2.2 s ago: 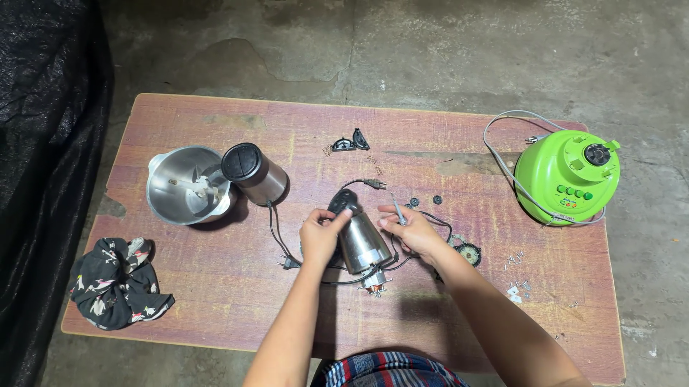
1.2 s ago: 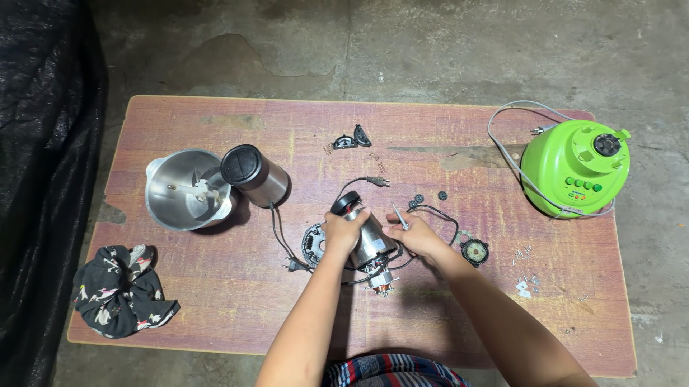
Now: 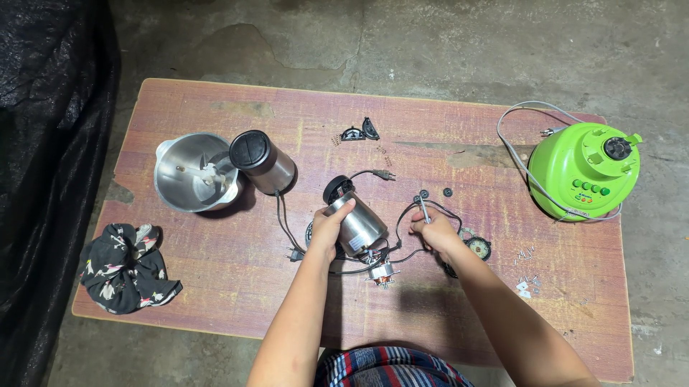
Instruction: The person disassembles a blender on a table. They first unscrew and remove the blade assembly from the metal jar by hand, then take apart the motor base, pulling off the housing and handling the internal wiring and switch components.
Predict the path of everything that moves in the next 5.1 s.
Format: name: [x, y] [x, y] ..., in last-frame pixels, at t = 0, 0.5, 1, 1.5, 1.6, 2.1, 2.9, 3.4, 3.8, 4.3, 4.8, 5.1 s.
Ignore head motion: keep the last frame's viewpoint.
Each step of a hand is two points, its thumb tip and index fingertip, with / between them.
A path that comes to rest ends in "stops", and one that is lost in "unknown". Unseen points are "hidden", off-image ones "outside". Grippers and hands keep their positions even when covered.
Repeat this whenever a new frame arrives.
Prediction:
stainless steel motor housing: [360, 226] [362, 235] [360, 232] [367, 225] [367, 226] [364, 231] [370, 236] [377, 235] [376, 228] [376, 226] [375, 228] [368, 233]
round black switch cap: [337, 189] [346, 195] [355, 195] [379, 190] [381, 191] [390, 217] [383, 227] [392, 226] [388, 220] [389, 217] [388, 218] [376, 229]
slim clear-handled screwdriver: [424, 211] [413, 238] [422, 257] [422, 257] [422, 257] [422, 257] [422, 257] [422, 257] [422, 257] [422, 257] [422, 257] hidden
left hand: [354, 198]/[334, 205] [374, 236]/[336, 210] [377, 238]/[340, 201] [382, 240]/[354, 192] [383, 243]/[353, 197] [385, 251]/[357, 204] [388, 257]/[365, 207] [394, 259]/[370, 205] [394, 254]/[369, 201] [395, 253]/[369, 200] [394, 251]/[366, 200] [389, 254]/[357, 207]
right hand: [407, 223]/[409, 215] [411, 249]/[413, 231] [391, 198]/[393, 186] [376, 208]/[376, 181] [381, 211]/[382, 183] [395, 247]/[395, 191] [388, 258]/[383, 199] [405, 256]/[375, 205] [405, 249]/[373, 199] [400, 247]/[374, 194] [393, 252]/[374, 196] [382, 261]/[371, 198]

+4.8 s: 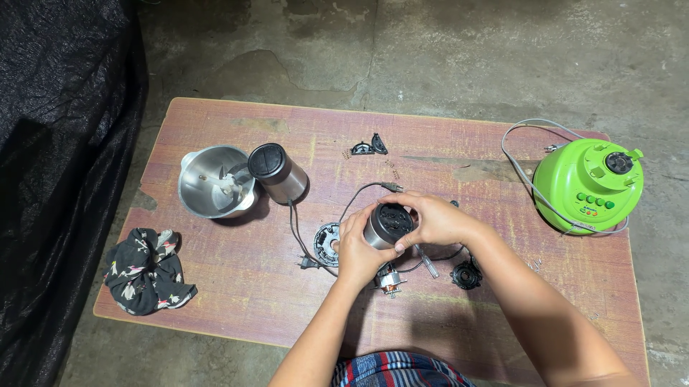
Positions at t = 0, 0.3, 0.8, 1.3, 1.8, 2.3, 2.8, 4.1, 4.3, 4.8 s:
round black switch cap: [394, 221] [383, 231] [379, 237] [374, 237] [373, 239] [372, 239] [372, 237] [377, 235] [377, 234] [381, 230]
left hand: [400, 254]/[374, 205] [396, 256]/[365, 212] [398, 256]/[365, 213] [397, 255]/[361, 212] [399, 261]/[362, 213] [395, 255]/[361, 215] [395, 252]/[362, 214] [400, 258]/[362, 212] stops
right hand: [399, 253]/[381, 202] [388, 262]/[378, 202] [382, 265]/[374, 211] [377, 269]/[370, 210] [388, 265]/[362, 212] [373, 270]/[362, 211] [370, 268]/[365, 209] [389, 266]/[383, 208] [384, 273]/[376, 207] [385, 261]/[377, 204]

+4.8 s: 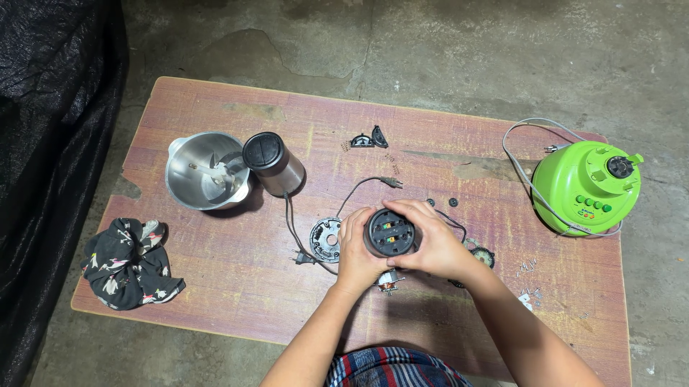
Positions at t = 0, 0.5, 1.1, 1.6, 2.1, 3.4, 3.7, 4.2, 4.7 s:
stainless steel motor housing: [382, 239] [393, 228] [390, 227] [390, 223] [396, 221] [385, 225] [384, 229] stops
round black switch cap: [390, 232] [420, 204] [417, 203] [411, 201] [405, 203] [395, 218] [392, 223] [388, 229] [388, 228]
left hand: [404, 256]/[372, 210] [414, 249]/[380, 203] [410, 249]/[377, 205] [414, 243]/[376, 200] [417, 242]/[382, 199] [404, 238]/[375, 202] [401, 238]/[373, 205] stops
right hand: [392, 264]/[386, 204] [443, 199]/[421, 195] [440, 192]/[414, 196] [427, 197]/[414, 202] [415, 202]/[404, 203] [384, 240]/[400, 196] [380, 245]/[398, 198] [376, 251]/[399, 205] [375, 251]/[396, 205]

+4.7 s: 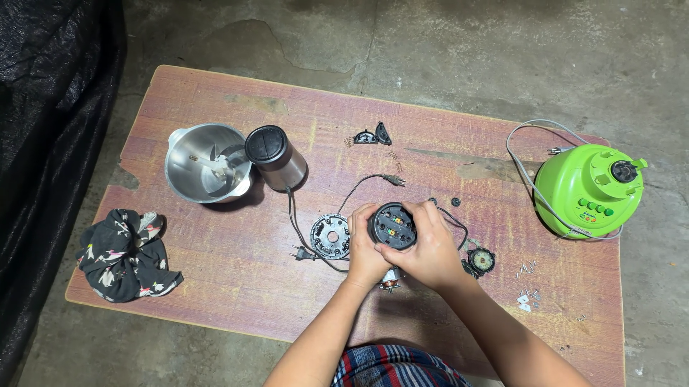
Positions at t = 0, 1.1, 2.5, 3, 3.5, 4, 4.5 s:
stainless steel motor housing: [388, 229] [397, 230] [371, 219] [351, 220] [351, 223] stops
round black switch cap: [394, 227] [407, 222] [341, 199] [341, 209] [342, 220] stops
left hand: [405, 239]/[376, 207] [412, 241]/[388, 205] [328, 197]/[358, 199] [317, 210]/[340, 203] [318, 209]/[343, 205] [322, 207]/[346, 206] [324, 205]/[348, 207]
right hand: [380, 249]/[403, 204] [394, 245]/[412, 203] [375, 249]/[400, 199] [342, 246]/[376, 190] [348, 257]/[363, 192] [347, 253]/[368, 190] [347, 257]/[368, 196]

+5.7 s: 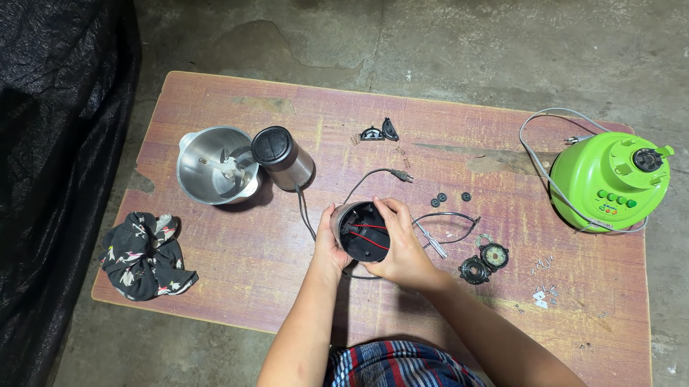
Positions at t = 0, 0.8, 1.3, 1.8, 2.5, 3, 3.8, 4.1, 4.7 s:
stainless steel motor housing: [361, 231] [360, 230] [355, 232] [348, 229] [353, 222] [360, 216] [359, 213] [359, 214] [362, 219]
round black switch cap: hidden hidden [352, 228] [350, 226] [355, 221] [359, 215] stops
left hand: [332, 202]/[350, 203] [330, 202]/[351, 203] [336, 206]/[358, 208] [342, 204]/[357, 204] [350, 198]/[364, 200] stops
right hand: [361, 261]/[376, 199] [361, 259]/[377, 198] [358, 263]/[367, 200] [349, 261]/[352, 195] [355, 253]/[358, 186] [359, 247]/[370, 180] [361, 245]/[373, 178] [361, 245]/[374, 179] [361, 250]/[369, 182]

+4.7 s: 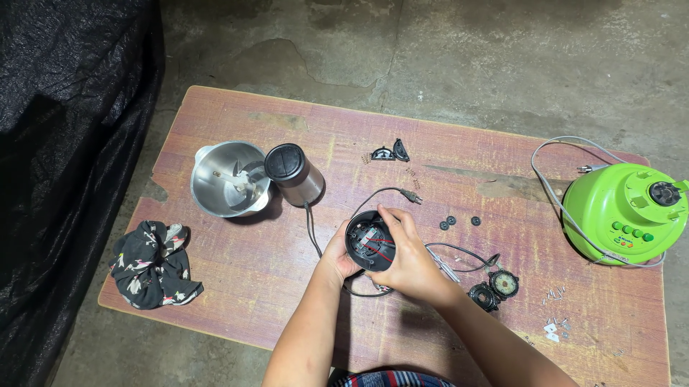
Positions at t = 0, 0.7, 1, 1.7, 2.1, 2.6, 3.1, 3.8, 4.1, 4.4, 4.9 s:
stainless steel motor housing: [370, 241] [371, 248] [371, 248] [384, 243] [390, 235] [378, 227] [391, 224] stops
round black switch cap: [369, 239] [367, 240] [366, 237] hidden hidden hidden [384, 218] stops
left hand: [357, 214]/[372, 218] [356, 213]/[373, 221] [353, 211]/[371, 218] [365, 208]/[378, 218] [371, 199]/[383, 208] [366, 193]/[372, 203] [374, 199]/[391, 209] [382, 197]/[398, 204] stops
right hand: [369, 273]/[380, 206] [370, 278]/[380, 214] [371, 277]/[380, 213] [373, 272]/[412, 212] [384, 274]/[424, 209] [382, 274]/[412, 208] [382, 252]/[419, 194] [386, 249]/[420, 194] [385, 246]/[418, 191] [385, 245]/[415, 190] [388, 250]/[415, 194]

